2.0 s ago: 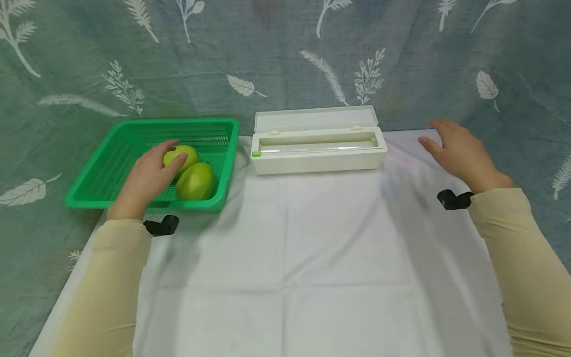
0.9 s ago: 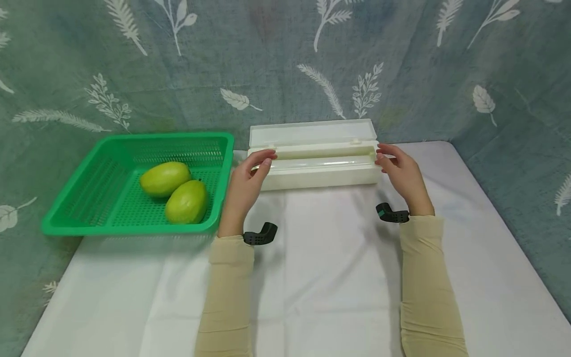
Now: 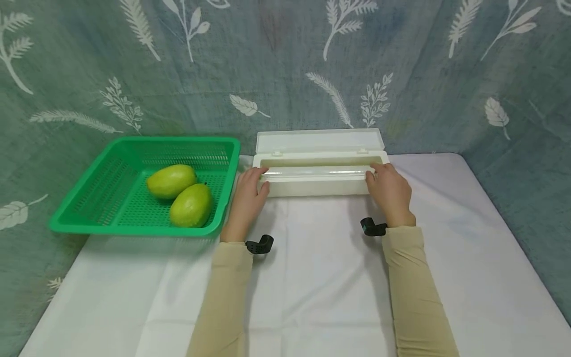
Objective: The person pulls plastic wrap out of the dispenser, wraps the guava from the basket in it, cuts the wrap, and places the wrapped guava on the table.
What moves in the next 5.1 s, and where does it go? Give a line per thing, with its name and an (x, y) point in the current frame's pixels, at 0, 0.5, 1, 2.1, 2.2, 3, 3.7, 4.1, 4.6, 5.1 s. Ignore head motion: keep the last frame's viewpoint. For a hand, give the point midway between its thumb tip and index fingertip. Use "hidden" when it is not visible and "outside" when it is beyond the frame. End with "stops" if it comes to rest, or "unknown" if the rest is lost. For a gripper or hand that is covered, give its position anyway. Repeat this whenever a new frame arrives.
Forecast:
right hand: (359, 169) (354, 171) (355, 166) (342, 169) (341, 169) (353, 170) (362, 156) (364, 154) (371, 151) (366, 156)

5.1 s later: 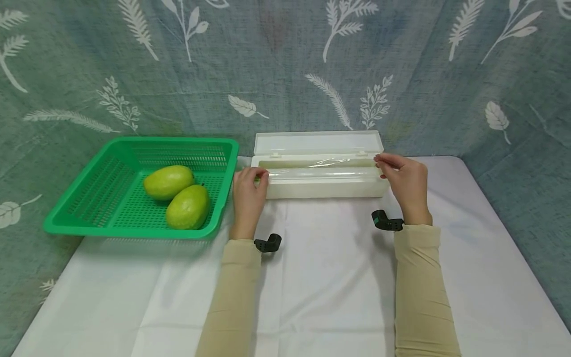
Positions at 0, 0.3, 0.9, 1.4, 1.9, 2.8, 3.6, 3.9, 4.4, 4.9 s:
clear plastic wrap: (322, 168) (322, 168) (321, 164) (322, 162) (323, 161) (326, 160) (333, 165) (334, 170) (339, 191) (334, 241)
left hand: (256, 172) (256, 169) (252, 160) (249, 154) (245, 151) (235, 152) (221, 159) (214, 165) (213, 195) (227, 281)
right hand: (365, 159) (369, 156) (373, 150) (382, 144) (390, 142) (416, 138) (452, 145) (462, 153) (480, 194) (459, 270)

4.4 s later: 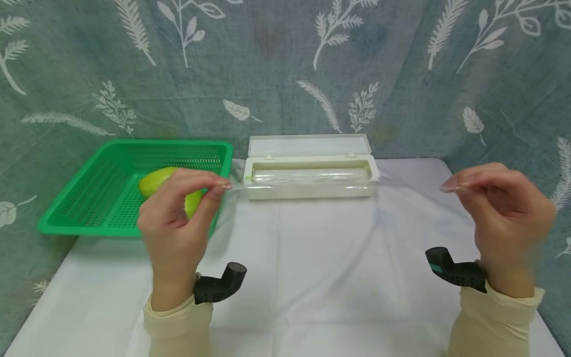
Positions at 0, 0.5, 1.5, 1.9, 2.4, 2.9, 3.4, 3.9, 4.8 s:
clear plastic wrap: (328, 182) (325, 227) (320, 251) stops
left hand: (215, 186) (228, 264) (254, 328) (249, 330) (252, 335) (253, 332) (250, 317) (225, 266) (183, 195)
right hand: (450, 184) (434, 252) (374, 310) (366, 311) (373, 322) (373, 313) (373, 312) (374, 313) (377, 310)

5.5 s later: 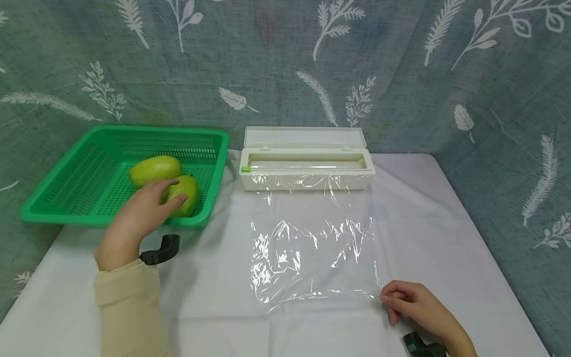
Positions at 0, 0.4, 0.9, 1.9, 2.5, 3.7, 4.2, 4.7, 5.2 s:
clear plastic wrap: (313, 242) (313, 242) (313, 242) (313, 242) (313, 242) (313, 242) (313, 242) (325, 253) (325, 252)
green guava with a stem: (182, 195) (183, 195) (188, 196) (186, 181) (205, 169) (336, 207) (339, 220) stops
left hand: (172, 189) (173, 186) (180, 189) (177, 177) (195, 164) (326, 207) (328, 220) (332, 225) (336, 224)
right hand: (371, 297) (372, 296) (372, 296) (373, 296) (373, 295) (373, 294) (373, 294) (374, 293) (379, 284)

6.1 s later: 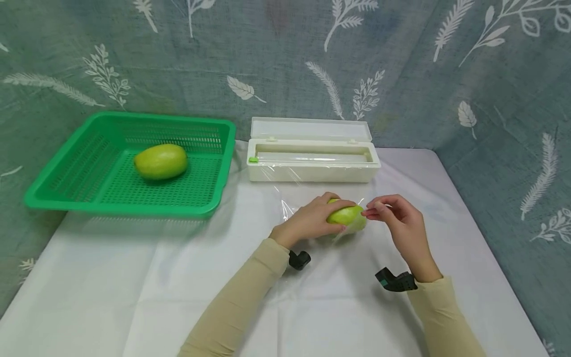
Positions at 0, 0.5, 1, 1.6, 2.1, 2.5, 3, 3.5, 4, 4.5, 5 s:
clear plastic wrap: (327, 234) (327, 223) (333, 221) (331, 222) (331, 220) (321, 223) (324, 224) (321, 220) (315, 209) (318, 203) (320, 199)
green guava with a stem: (346, 216) (344, 214) (341, 212) (340, 211) (332, 206) stops
left hand: (340, 217) (332, 208) (335, 204) (335, 204) (328, 205) (317, 206) (311, 239) (298, 231) (292, 215) (304, 190) (312, 180)
right hand: (362, 205) (341, 186) (331, 189) stops

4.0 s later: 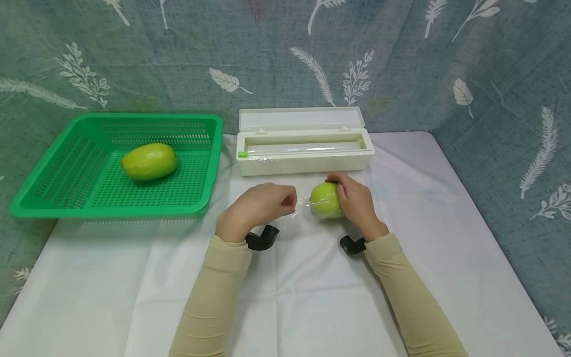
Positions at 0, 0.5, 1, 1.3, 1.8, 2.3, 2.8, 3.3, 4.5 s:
clear plastic wrap: (306, 202) (307, 196) (309, 192) (305, 191) (316, 185) (318, 189) (322, 190) (321, 194) (317, 192)
left hand: (282, 210) (293, 183) (301, 173) (297, 165) (308, 156) (307, 164) (311, 175) (309, 180) (304, 178)
right hand: (322, 179) (320, 179) (319, 179) (318, 179) (319, 173) (319, 173) (321, 174) (318, 185) (309, 179)

